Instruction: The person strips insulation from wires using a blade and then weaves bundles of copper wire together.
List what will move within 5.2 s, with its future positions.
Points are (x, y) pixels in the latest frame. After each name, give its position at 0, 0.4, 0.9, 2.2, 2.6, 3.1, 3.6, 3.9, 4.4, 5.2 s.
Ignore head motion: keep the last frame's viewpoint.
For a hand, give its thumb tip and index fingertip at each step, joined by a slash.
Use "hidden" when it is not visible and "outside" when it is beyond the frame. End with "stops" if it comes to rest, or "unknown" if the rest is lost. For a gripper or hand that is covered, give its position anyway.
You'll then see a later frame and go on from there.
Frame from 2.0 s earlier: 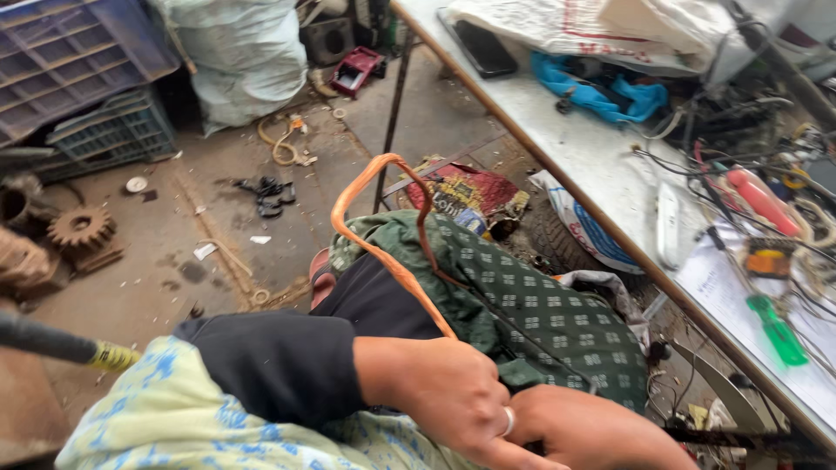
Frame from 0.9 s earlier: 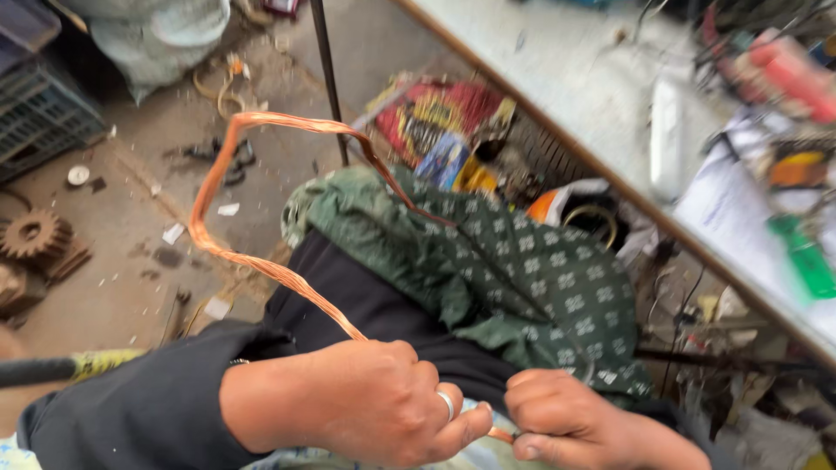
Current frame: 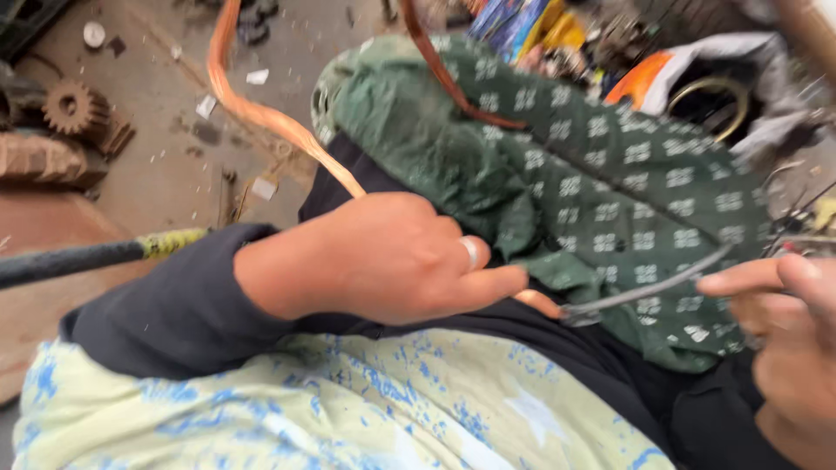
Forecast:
partly stripped copper cable with black insulation: (555, 311) (544, 314) (534, 325) (546, 387) (569, 356) (690, 370) (661, 244) (653, 241) (611, 277) (608, 230)
left hand: (465, 288)/(502, 263) (498, 318)/(474, 290) (505, 328)/(511, 316) (464, 394)/(470, 377) (526, 368)/(525, 331) (654, 402)/(649, 352) (639, 289)/(686, 252) (605, 291)/(697, 257) (601, 305)/(581, 266) (588, 225)/(536, 259)
right hand: (765, 307)/(754, 286) (632, 275)/(658, 222) (548, 338)/(590, 307) (542, 402)/(607, 384) (595, 367)/(632, 309) (690, 363)/(753, 356) (693, 239)/(672, 239) (641, 244)/(631, 230) (625, 289)/(638, 269) (748, 239)/(810, 228)

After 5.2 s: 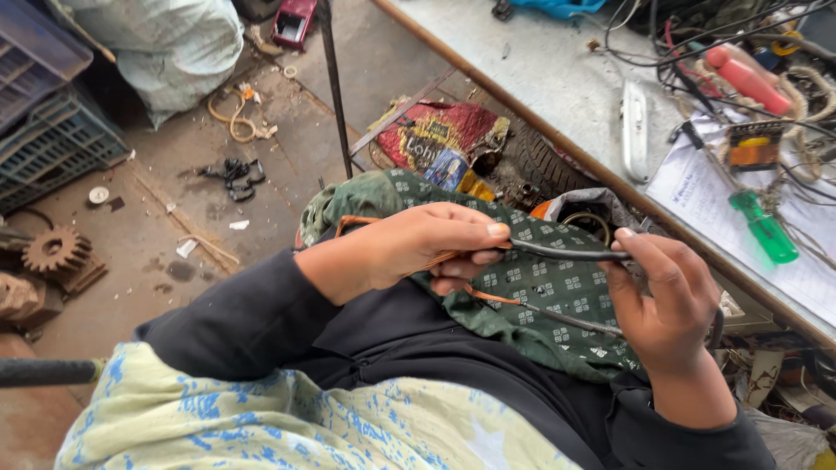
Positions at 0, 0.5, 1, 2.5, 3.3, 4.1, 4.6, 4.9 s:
partly stripped copper cable with black insulation: (516, 244) (538, 168) (500, 195) (337, 65) (448, 89) (553, 253) (552, 297) (551, 278)
left hand: (498, 229)/(472, 260) (505, 238)/(516, 189) (517, 212)/(542, 189) outside (381, 68)/(419, 50) (503, 350)/(533, 316) (515, 302)/(529, 285) (521, 293)/(527, 271)
right hand: (604, 254)/(624, 235) (619, 228)/(626, 206) (595, 237)/(589, 211) (578, 279)/(579, 220) (621, 264)/(653, 207) (614, 269)/(622, 249) (606, 281)/(611, 267) (607, 263)/(607, 244)

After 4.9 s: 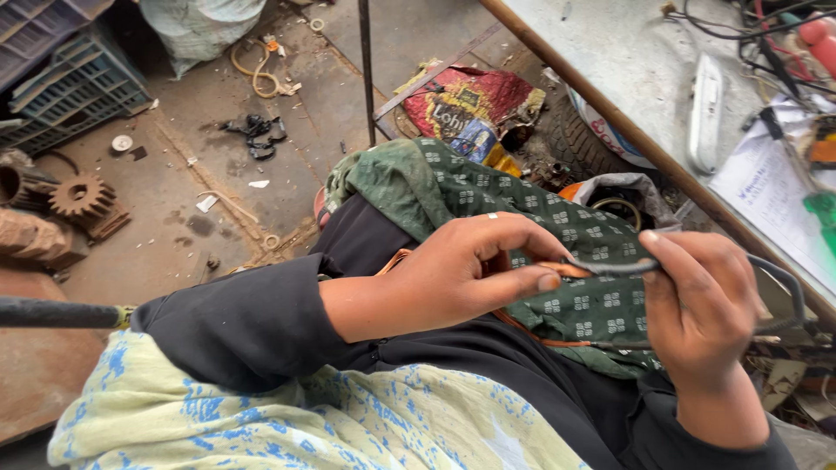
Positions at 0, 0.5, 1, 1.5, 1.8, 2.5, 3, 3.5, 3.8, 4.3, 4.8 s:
partly stripped copper cable with black insulation: (588, 269) (641, 156) (630, 83) (589, 81) (579, 77) (589, 60) (604, 55) (611, 59) (612, 60) (610, 63) (660, 97)
silver utility knife: (705, 112) (705, 112) (700, 80) (679, 88) (591, 90) (576, 74) (581, 82) (577, 90) (593, 85) stops
left hand: (556, 284)/(563, 260) (538, 194)/(562, 154) (595, 101)/(600, 79) (546, 104)/(559, 94) (540, 107)/(555, 88) (559, 82)/(575, 46) (581, 60)/(584, 63) (593, 57)/(592, 53) (597, 56)/(593, 55) (591, 62)/(591, 55) (588, 68)/(592, 58)
right hand: (648, 257)/(654, 237) (740, 134)/(738, 145) (690, 111)/(724, 76) (665, 136)/(713, 76) (596, 141)/(640, 77) (590, 116)/(635, 50) (589, 115)/(645, 53) (580, 127)/(634, 65) (592, 117)/(649, 51) (589, 119)/(634, 54) (591, 107)/(636, 47)

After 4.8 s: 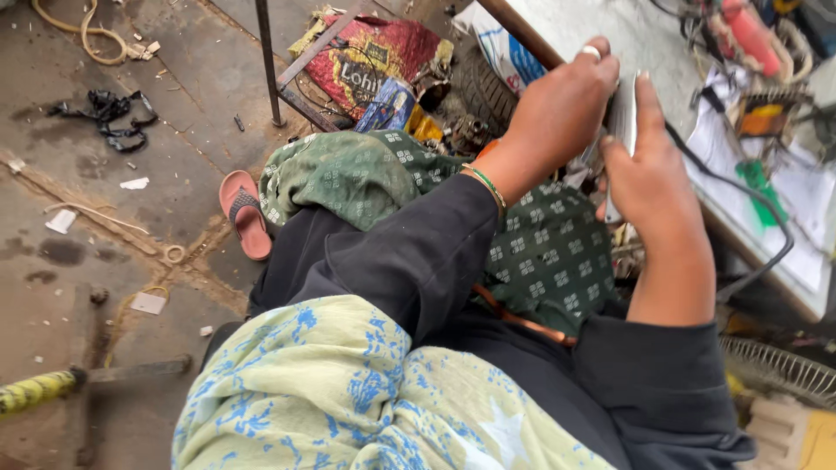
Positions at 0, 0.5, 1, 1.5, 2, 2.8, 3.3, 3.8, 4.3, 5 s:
partly stripped copper cable with black insulation: (673, 136) (661, 120) (657, 120) (662, 121) (677, 131) (648, 155) (699, 264) (695, 295) (692, 313) (681, 307)
silver utility knife: (622, 133) (617, 134) (616, 142) (617, 135) (624, 138) (675, 64) (715, 69) stops
left hand: (596, 91)/(601, 81) (599, 83)/(605, 72) (598, 85)/(601, 77) (605, 90)/(598, 82) (604, 98)/(600, 88) (638, 162)/(621, 116) (696, 284)/(709, 246) (675, 310)/(701, 289) (670, 322)/(693, 305) (742, 361)/(774, 298)
right hand: (609, 144)/(651, 78) (605, 151)/(652, 85) (601, 157)/(653, 89) (600, 146)/(649, 79) (610, 155)/(651, 87) (671, 95)/(700, 55) (696, 271)/(721, 248) (707, 285)/(701, 284) (695, 320)/(698, 306) (712, 332)/(726, 303)

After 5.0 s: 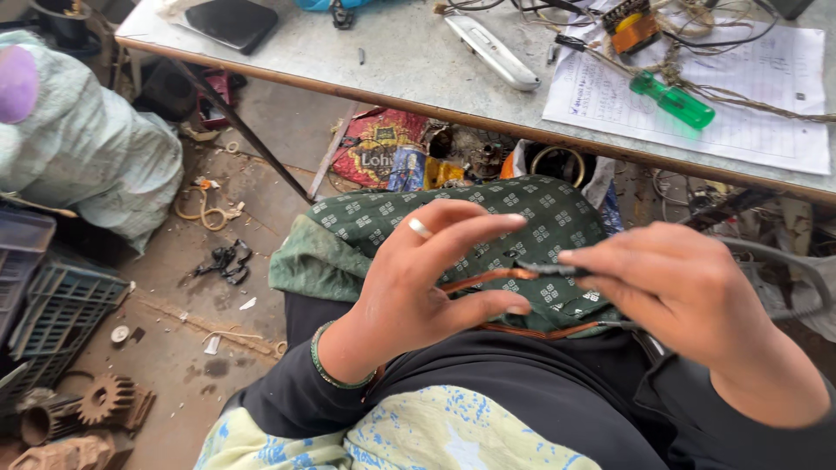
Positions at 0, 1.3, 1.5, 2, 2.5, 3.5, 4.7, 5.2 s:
partly stripped copper cable with black insulation: (533, 273) (498, 358) (502, 337) (509, 319) (508, 348) (508, 324) (512, 313) (499, 309)
left hand: (519, 309)/(511, 240) (512, 331)/(510, 347) (495, 286)/(510, 301) (494, 331)/(483, 318) (505, 332)/(495, 353) (487, 338)/(489, 320) (474, 341)/(503, 311) (487, 341)/(493, 302)
right hand: (589, 286)/(572, 253) (530, 339)/(511, 330) (543, 315)/(520, 309) (542, 314)/(523, 298) (542, 330)/(521, 325) (537, 321)/(525, 301) (521, 301)/(536, 310) (539, 314)/(530, 277)

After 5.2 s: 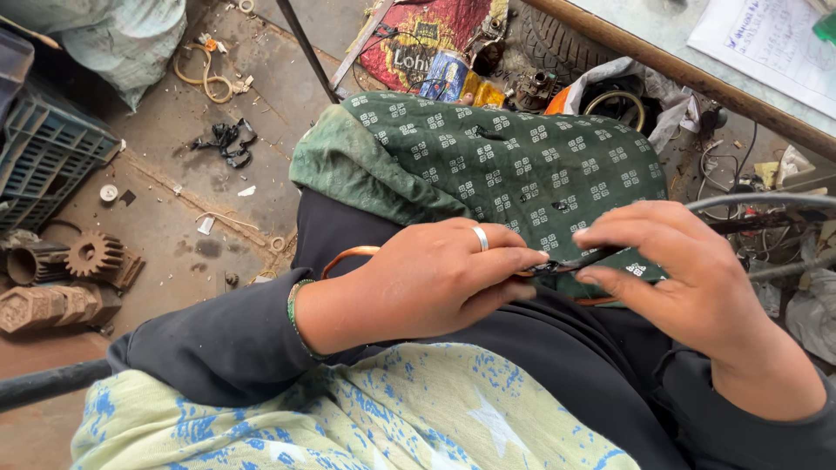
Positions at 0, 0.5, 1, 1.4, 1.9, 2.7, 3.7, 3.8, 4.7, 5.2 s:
partly stripped copper cable with black insulation: (542, 269) (556, 283) (637, 76) (479, 135) (475, 167) (456, 185) (486, 197) (490, 200) (520, 191) (520, 183)
left hand: (524, 302)/(540, 260) (505, 310)/(548, 279) (571, 88)/outside (506, 167)/(512, 117) (509, 188)/(510, 169) (485, 194)/(483, 184) (488, 207)/(495, 203) (495, 212)/(503, 207) (527, 212)/(523, 187) (519, 200)/(528, 200)
right hand: (585, 280)/(585, 238) (579, 293)/(575, 275) (679, 122)/(719, 90) (524, 182)/(541, 140) (532, 175)/(533, 177) (506, 211)/(510, 183) (536, 230)/(534, 200) (545, 232)/(539, 204) (560, 220)/(555, 198) (560, 214)/(555, 192)

